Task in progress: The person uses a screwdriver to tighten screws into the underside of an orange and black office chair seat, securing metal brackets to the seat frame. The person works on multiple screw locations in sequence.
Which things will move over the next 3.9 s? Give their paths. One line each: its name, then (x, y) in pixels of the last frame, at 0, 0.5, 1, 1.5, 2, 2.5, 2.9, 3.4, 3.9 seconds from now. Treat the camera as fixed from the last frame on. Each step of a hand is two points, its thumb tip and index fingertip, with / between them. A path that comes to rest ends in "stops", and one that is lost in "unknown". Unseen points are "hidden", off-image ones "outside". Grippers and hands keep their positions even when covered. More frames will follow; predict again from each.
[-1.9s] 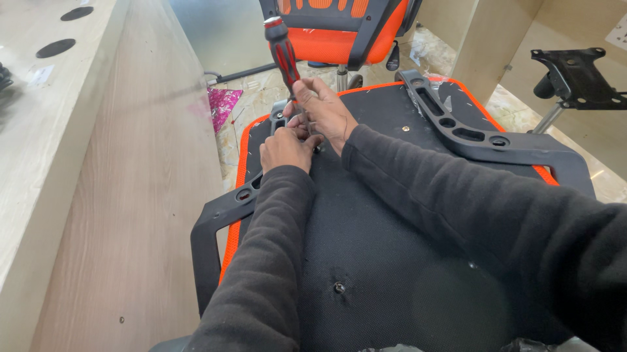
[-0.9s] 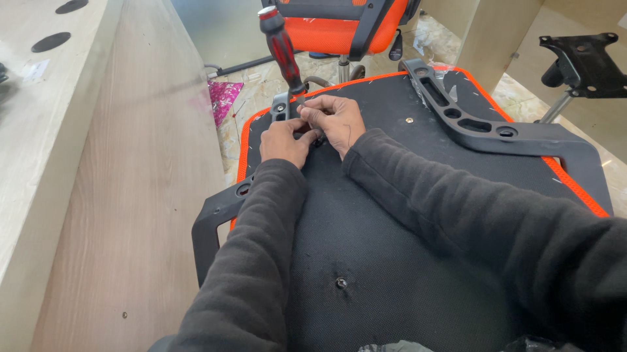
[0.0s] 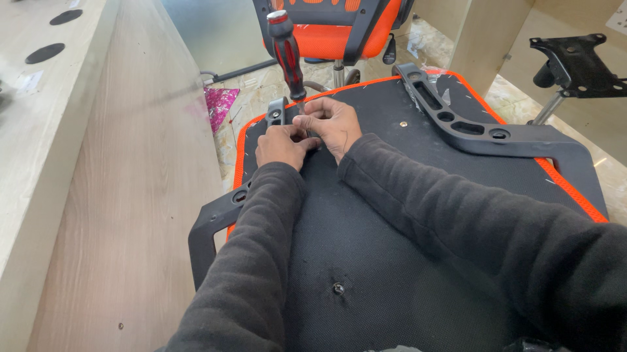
left hand: (317, 143)/(305, 141) (317, 140)/(305, 137) (316, 140)/(304, 138) (315, 138)/(305, 136) (313, 137)/(302, 135) (313, 137)/(301, 134) (313, 139)/(305, 135) (315, 138)/(307, 132) (313, 136)/(305, 128)

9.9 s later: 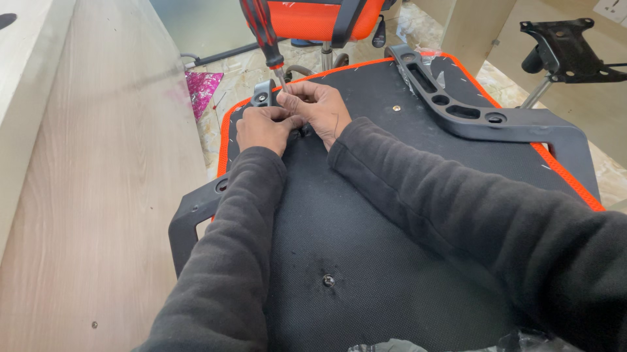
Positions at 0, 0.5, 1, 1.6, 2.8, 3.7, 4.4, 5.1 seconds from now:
red and black screwdriver: (270, 48) (284, 46) (295, 44) (275, 51) (262, 57) (264, 128) (307, 185) (313, 182)
left hand: (303, 119)/(289, 115) (300, 119)/(294, 110) (301, 119)/(298, 112) (304, 120)/(292, 115) (301, 120)/(288, 113) (302, 108)/(295, 101) (299, 113)/(288, 125) (305, 116)/(295, 128)
right hand: (284, 98)/(282, 95) (290, 86)/(284, 96) (294, 87)/(289, 96) (287, 96)/(286, 92) (284, 100)/(287, 93) (285, 101)/(277, 97) (297, 130)/(300, 123) (303, 127)/(298, 118)

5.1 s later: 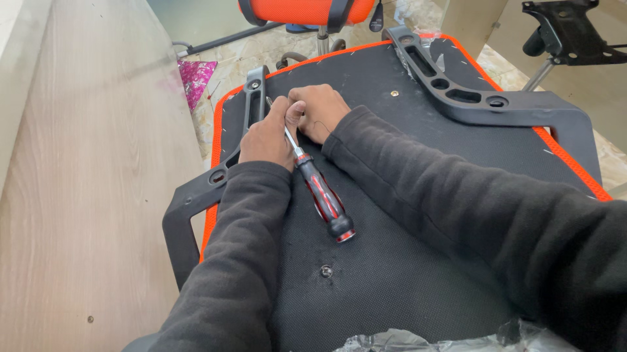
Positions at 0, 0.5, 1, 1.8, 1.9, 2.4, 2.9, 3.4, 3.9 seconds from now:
left hand: (299, 103)/(289, 116) (300, 104)/(289, 109) (301, 104)/(289, 114) (301, 104)/(288, 116) (301, 105)/(286, 118) (301, 104)/(290, 115) (300, 103)/(294, 100) (300, 103)/(287, 115) (301, 103)/(291, 108)
right hand: (297, 115)/(292, 105) (292, 120)/(283, 97) (295, 121)/(282, 90) (300, 109)/(286, 89) (301, 109)/(284, 89) (297, 112)/(288, 95) (298, 115)/(277, 88) (301, 106)/(282, 89) (299, 108)/(289, 94)

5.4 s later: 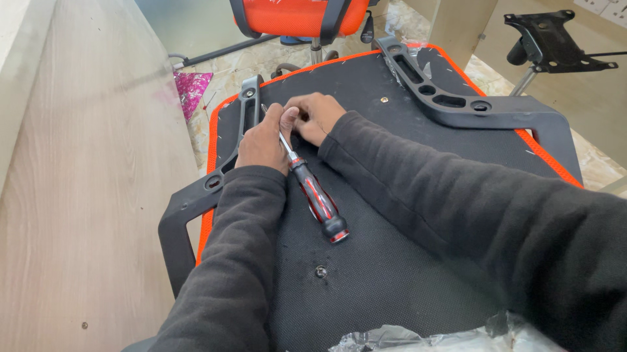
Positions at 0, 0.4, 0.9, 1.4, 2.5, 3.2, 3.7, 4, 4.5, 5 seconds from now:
red and black screwdriver: (303, 173) (305, 171) (308, 164) (221, 168) (193, 141) (197, 146) (199, 146) (197, 146) (198, 145) (215, 150)
silver screw: hidden hidden hidden (276, 158) (282, 111) (283, 116) (283, 115) (283, 117) (283, 117) (286, 122)
left hand: (292, 110)/(280, 124) (285, 104)/(277, 117) (283, 99)/(278, 113) (211, 95)/(250, 112) (220, 93)/(260, 134) (223, 95)/(261, 137) (225, 96)/(263, 138) (225, 97)/(262, 139) (228, 96)/(264, 140) (242, 101)/(271, 144)
right hand: (293, 121)/(287, 115) (289, 143)/(290, 135) (297, 146)/(284, 133) (281, 158)/(279, 154) (283, 119)/(279, 113) (280, 127)/(285, 119) (282, 129)/(296, 122) (280, 129)/(285, 121) (280, 132)/(295, 121) (281, 136)/(288, 126)

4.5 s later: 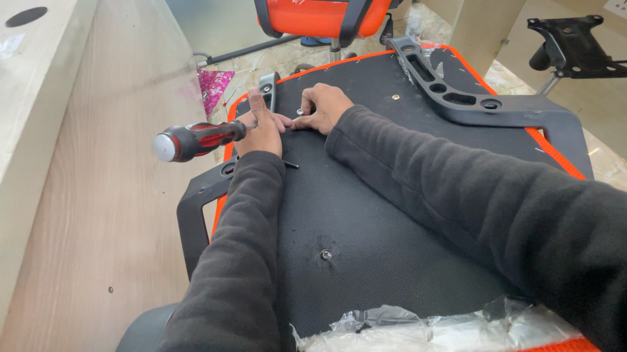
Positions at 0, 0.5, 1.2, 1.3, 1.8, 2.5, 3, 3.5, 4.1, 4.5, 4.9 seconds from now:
red and black screwdriver: (220, 134) (235, 140) (248, 161) (248, 160) (252, 159) (260, 154) (248, 156) (259, 156) (260, 154) (270, 155) (268, 155)
left hand: (250, 88)/(281, 132) (262, 94)/(288, 137) (259, 98)/(287, 133) (258, 98)/(287, 133) (262, 100)/(289, 135) (271, 97)/(294, 132) (271, 101)/(294, 135) (279, 101)/(296, 138) stops
right hand: (296, 126)/(311, 116) (297, 130)/(304, 121) (296, 132)/(307, 123) (293, 130)/(302, 120) (297, 130)/(299, 121) (300, 125)/(299, 118) (301, 129)/(311, 127) (297, 128)/(303, 121) stops

